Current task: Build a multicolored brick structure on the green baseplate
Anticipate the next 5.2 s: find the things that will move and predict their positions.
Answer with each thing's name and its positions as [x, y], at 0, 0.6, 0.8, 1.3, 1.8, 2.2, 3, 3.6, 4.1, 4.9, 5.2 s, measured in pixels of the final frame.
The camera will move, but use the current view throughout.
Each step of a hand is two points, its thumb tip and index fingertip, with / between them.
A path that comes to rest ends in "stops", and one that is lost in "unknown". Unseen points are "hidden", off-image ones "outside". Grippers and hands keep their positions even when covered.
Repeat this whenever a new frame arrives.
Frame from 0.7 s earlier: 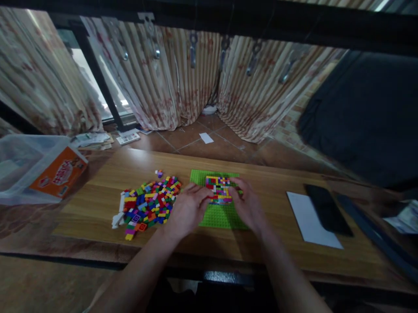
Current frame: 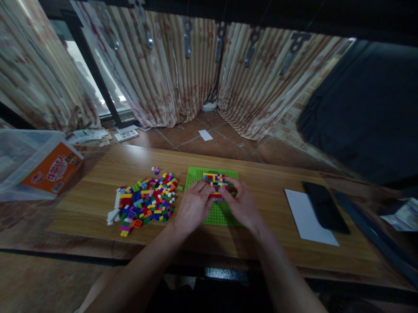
long red brick: [215, 196] [209, 193] [210, 195] [200, 203] [200, 203] [200, 203] [200, 203] hidden hidden hidden hidden
small pink brick: hidden hidden hidden hidden hidden [158, 182] [202, 188] [201, 195] [205, 199] stops
small white brick: hidden hidden hidden hidden hidden hidden [214, 185] [211, 197] [211, 193] hidden hidden
left hand: [212, 197]/[213, 196] [208, 195]/[206, 181] [206, 197]/[203, 182] [183, 189]/[190, 177] [152, 196]/[152, 195] [162, 187]/[163, 193] [205, 193]/[207, 187] [199, 196]/[203, 200] [205, 200]/[208, 203] stops
right hand: [220, 188]/[222, 179] [217, 190]/[222, 177] [216, 191]/[222, 178] [221, 185]/[231, 174] [210, 191]/[212, 178] [214, 193]/[215, 180] [214, 188]/[212, 188] [209, 200]/[206, 203] [208, 201]/[206, 202] [210, 198]/[207, 201] [210, 197]/[208, 200]

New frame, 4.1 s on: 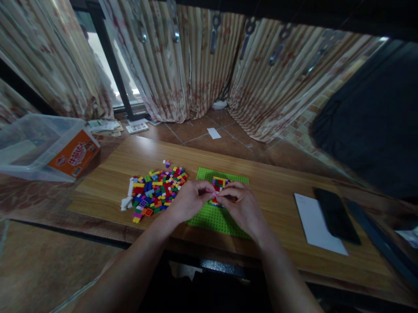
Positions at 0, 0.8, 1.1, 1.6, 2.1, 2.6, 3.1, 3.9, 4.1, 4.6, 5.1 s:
left hand: [214, 195]/[217, 199] [214, 196]/[218, 201] [215, 196]/[220, 200] [213, 196]/[218, 198] [213, 197]/[219, 199] [215, 198]/[215, 196] [217, 195]/[214, 197] [213, 191]/[211, 195] [205, 184]/[204, 188] [167, 184]/[170, 182] [171, 189]/[180, 191]
right hand: [217, 197]/[215, 198] [219, 194]/[216, 197] [219, 193]/[217, 196] [221, 194]/[220, 194] [217, 193]/[219, 194] [222, 193]/[220, 193] [223, 191]/[219, 193] [218, 192]/[219, 194] [217, 193]/[218, 195] [219, 192]/[219, 195] [221, 190]/[220, 196]

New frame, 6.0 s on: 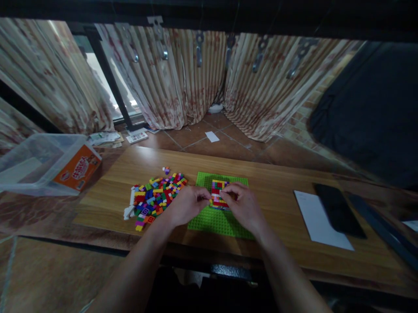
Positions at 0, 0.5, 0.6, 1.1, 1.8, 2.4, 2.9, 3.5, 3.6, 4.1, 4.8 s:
left hand: [206, 202]/[211, 206] [213, 201]/[213, 203] [213, 201]/[213, 203] [212, 202]/[211, 204] [186, 190]/[194, 190] [202, 199]/[204, 200] [176, 190]/[183, 185] [179, 193]/[186, 193] [180, 192]/[187, 194] [187, 181]/[190, 186] [186, 181]/[193, 181]

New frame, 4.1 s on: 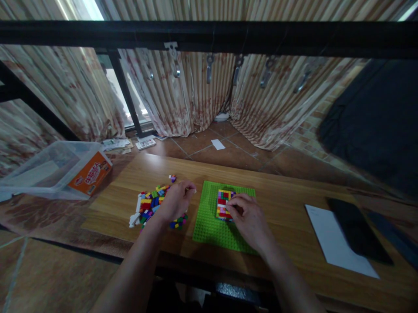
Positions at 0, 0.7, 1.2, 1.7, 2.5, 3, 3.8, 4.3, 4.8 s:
small white brick: [227, 203] [227, 203] [216, 195] hidden hidden hidden hidden hidden hidden
left hand: [193, 190]/[196, 195] [192, 189]/[199, 190] [220, 196]/[220, 192] [223, 198]/[220, 199] [213, 212]/[216, 217] [213, 214]/[216, 221] stops
right hand: [228, 205]/[226, 210] [228, 204]/[225, 209] [217, 202]/[216, 206] [222, 201]/[220, 202] [218, 215]/[217, 220] [217, 214]/[215, 218] [220, 212]/[219, 217] [223, 208]/[225, 211] [221, 210]/[223, 211]

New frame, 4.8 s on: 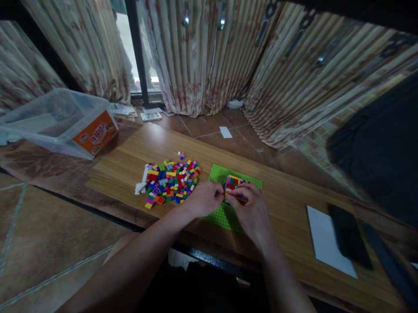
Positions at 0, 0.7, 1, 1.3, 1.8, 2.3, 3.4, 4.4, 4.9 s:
white brick piece: [140, 187] [140, 187] [140, 187] [140, 187] [140, 187] [140, 187] [138, 187] [149, 163] [147, 164]
left hand: [221, 196]/[224, 204] [221, 193]/[224, 199] [223, 182]/[224, 185] [235, 186]/[232, 183] [238, 185]/[231, 189] [190, 174]/[195, 178] [140, 195]/[142, 190] [146, 165]/[147, 161] [147, 164]/[149, 162]
right hand: [228, 194]/[229, 195] [228, 192]/[228, 195] [247, 186]/[241, 189] [231, 187]/[227, 183] [230, 191]/[229, 189] [202, 200]/[195, 199] [196, 202]/[190, 195] [146, 211]/[143, 206] [154, 205]/[151, 198]

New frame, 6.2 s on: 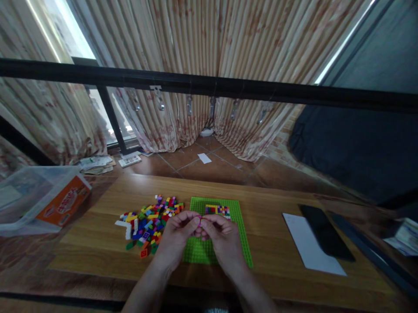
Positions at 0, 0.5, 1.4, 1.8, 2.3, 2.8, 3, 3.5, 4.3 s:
magenta brick: [199, 222] [196, 217] [190, 209] hidden hidden hidden hidden [207, 214] [209, 206]
left hand: [205, 220]/[203, 222] [197, 209]/[194, 207] [193, 209]/[191, 206] [207, 209]/[207, 208] [190, 200]/[188, 200] [185, 212]/[188, 217] [186, 212]/[190, 215] [209, 212]/[207, 211] [206, 216]/[211, 205]
right hand: [201, 219]/[199, 223] [219, 209]/[216, 210] [196, 210]/[193, 210] [207, 208]/[202, 207] [223, 202]/[219, 201] [227, 201]/[224, 201] [225, 203]/[221, 203] [204, 217]/[200, 213] [213, 206]/[207, 206]

